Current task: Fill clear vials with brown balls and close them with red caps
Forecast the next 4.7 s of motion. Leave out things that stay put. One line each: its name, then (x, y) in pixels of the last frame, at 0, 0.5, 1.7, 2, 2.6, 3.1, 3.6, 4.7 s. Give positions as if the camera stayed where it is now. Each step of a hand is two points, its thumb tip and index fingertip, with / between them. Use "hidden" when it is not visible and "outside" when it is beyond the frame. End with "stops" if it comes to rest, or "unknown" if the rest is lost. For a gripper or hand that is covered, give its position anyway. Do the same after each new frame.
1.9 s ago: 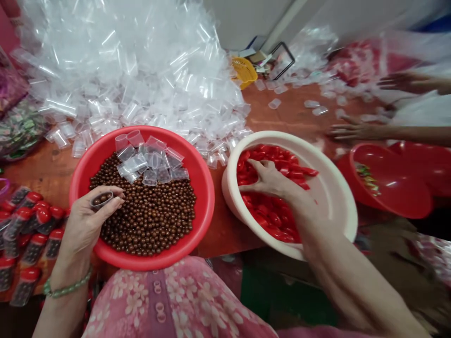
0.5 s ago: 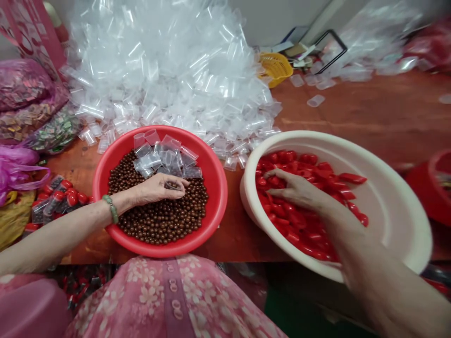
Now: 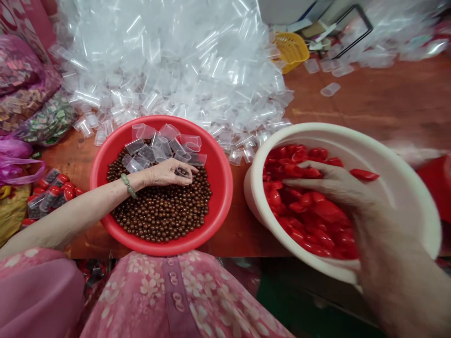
clear plastic vial: (183, 173) (180, 193) (141, 197) (136, 198) (135, 199) (126, 206) (133, 197) (127, 196)
handful of red caps: (310, 178) hidden (181, 184) stops
left hand: (192, 185)/(190, 186) (189, 211)/(191, 212) (156, 211)/(163, 207) (153, 208)/(157, 203) (149, 214)/(151, 210) (128, 208)/(143, 206) (128, 199)/(143, 196) (126, 190)/(139, 197)

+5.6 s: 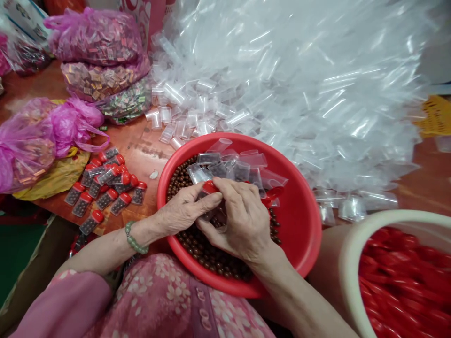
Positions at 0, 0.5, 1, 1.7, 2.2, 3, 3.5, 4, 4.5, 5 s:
clear plastic vial: (214, 211) (199, 207) (186, 219) (105, 180) hidden hidden hidden hidden hidden hidden
red flip cap: (210, 188) (207, 190) (190, 205) (114, 172) hidden hidden hidden hidden hidden hidden
clear plastic vial: hidden hidden hidden hidden (208, 175) (215, 183) (199, 194) (207, 204) (215, 215) (209, 206)
clear plastic vial: hidden hidden hidden hidden hidden (223, 196) (230, 222) (232, 222) (234, 221) (230, 221)
left hand: (232, 195)/(236, 194) (200, 169)/(214, 206) (186, 189)/(192, 210) (116, 180)/(107, 162) (202, 184)/(207, 184) (233, 194)/(228, 183) (192, 194)/(192, 193) (196, 210)/(193, 214) (213, 225)/(216, 219) (215, 223)/(219, 208)
right hand: (200, 208)/(209, 178) (193, 210)/(206, 175) (188, 218)/(192, 197) (233, 199)/(233, 200) (237, 199)/(234, 201) (212, 204)/(213, 187) (227, 229)/(223, 219) (234, 236)/(223, 233) (229, 231)/(227, 217) (223, 228)/(220, 216)

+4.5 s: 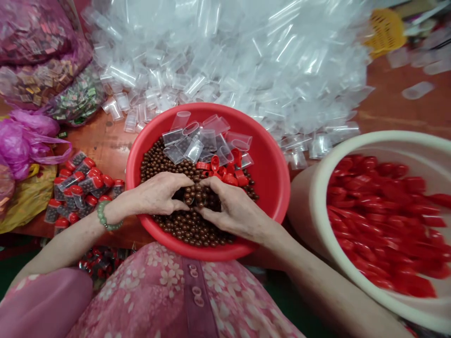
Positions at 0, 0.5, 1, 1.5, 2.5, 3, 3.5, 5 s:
clear plastic vial: (187, 195) (178, 189) (177, 190) (173, 187) (171, 190) (172, 189) (170, 195) (166, 182)
clear plastic vial: (204, 196) (201, 197) (196, 199) (189, 204) stops
left hand: (187, 206)/(190, 199) (186, 204)/(188, 188) (191, 208)/(192, 192) (179, 193)/(190, 179) (175, 207)/(188, 195) (177, 205)/(186, 191) (172, 220)/(188, 192) (183, 189)/(182, 179)
right hand: (204, 207)/(199, 194) (198, 205)/(193, 195) (194, 207)/(189, 201) (202, 199)/(191, 185) (175, 201)/(169, 184) (177, 198)/(186, 185) (179, 201)/(182, 187) (206, 170)/(209, 168)

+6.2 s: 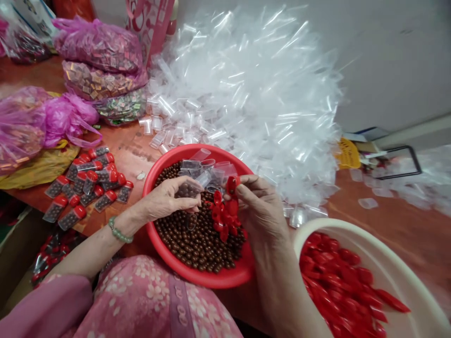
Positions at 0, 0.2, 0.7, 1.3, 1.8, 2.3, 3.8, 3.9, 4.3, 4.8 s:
clear plastic vial: (189, 192) (186, 192) (187, 191) (186, 193) (182, 198) (187, 198) hidden hidden hidden hidden
clear plastic vial: (191, 222) (191, 222) (191, 222) (191, 222) (191, 222) (191, 222) (193, 223) (192, 221) (193, 212) (194, 207)
red flip cap: (232, 185) (236, 185) (208, 181) (191, 183) (191, 188) (200, 183) hidden hidden hidden hidden
left hand: (205, 205)/(204, 193) (202, 206)/(200, 193) (203, 201)/(201, 193) (201, 203)/(199, 198) (196, 181)/(193, 197) (201, 184)/(197, 201) unknown
right hand: (235, 186)/(238, 184) (230, 187)/(235, 180) (211, 186)/(213, 180) (194, 187)/(192, 186) (195, 194)/(185, 187) (200, 191)/(200, 178) (191, 226)/(183, 218) (189, 225)/(185, 221) (194, 215)/(189, 208) (208, 195)/(203, 195)

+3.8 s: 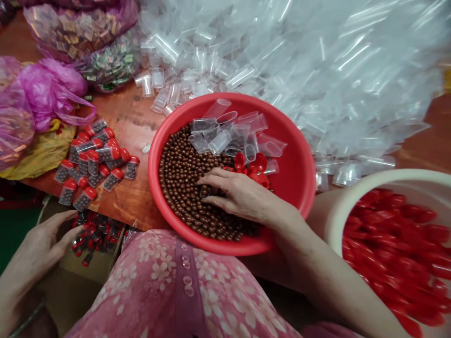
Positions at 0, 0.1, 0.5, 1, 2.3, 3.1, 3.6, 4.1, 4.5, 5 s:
clear plastic vial: (206, 192) (204, 192) (203, 182) (204, 177) (195, 167) (195, 169) (193, 167) (203, 163) (198, 173) (200, 179)
red flip cap: hidden hidden hidden hidden (230, 166) (236, 128) (205, 128) (237, 118) (246, 120) (265, 121)
right hand: (203, 196)/(194, 189) (201, 196)/(197, 192) (205, 186)/(199, 178) (222, 159)/(215, 160) (237, 179)/(231, 175) (239, 140)/(251, 142) (216, 136)/(223, 137) (243, 128)/(254, 95) (245, 132)/(255, 87) (260, 135)/(263, 96)

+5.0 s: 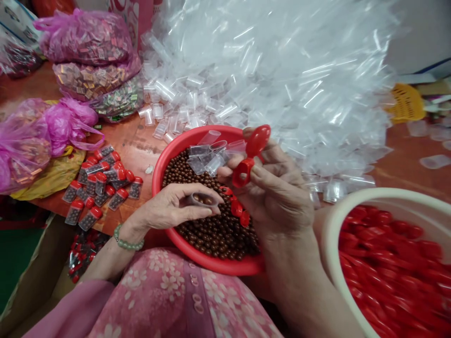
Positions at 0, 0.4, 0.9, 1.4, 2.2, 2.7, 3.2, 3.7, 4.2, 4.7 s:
clear plastic vial: (202, 200) (203, 202) (194, 191) (194, 189) (188, 183) (186, 193) (185, 195) (194, 194) (195, 190) (198, 189)
red flip cap: (250, 157) (243, 180) (231, 187) (232, 198) (211, 189) (219, 169) (207, 171) (214, 167) (215, 172) (219, 172)
left hand: (216, 217)/(224, 209) (217, 217)/(219, 206) (214, 200)/(212, 193) (221, 197)/(213, 194) (215, 190)/(205, 186) (191, 204)/(213, 187) (193, 201)/(209, 194) (210, 207)/(211, 194) (208, 202)/(212, 189) (209, 198)/(212, 188)
right hand: (247, 168)/(247, 138) (240, 180)/(248, 145) (231, 190)/(231, 171) (229, 201)/(223, 188) (209, 196)/(208, 175) (216, 170)/(216, 161) (203, 173)/(203, 164) (213, 171)/(214, 160) (213, 174)/(215, 163) (216, 175)/(219, 162)

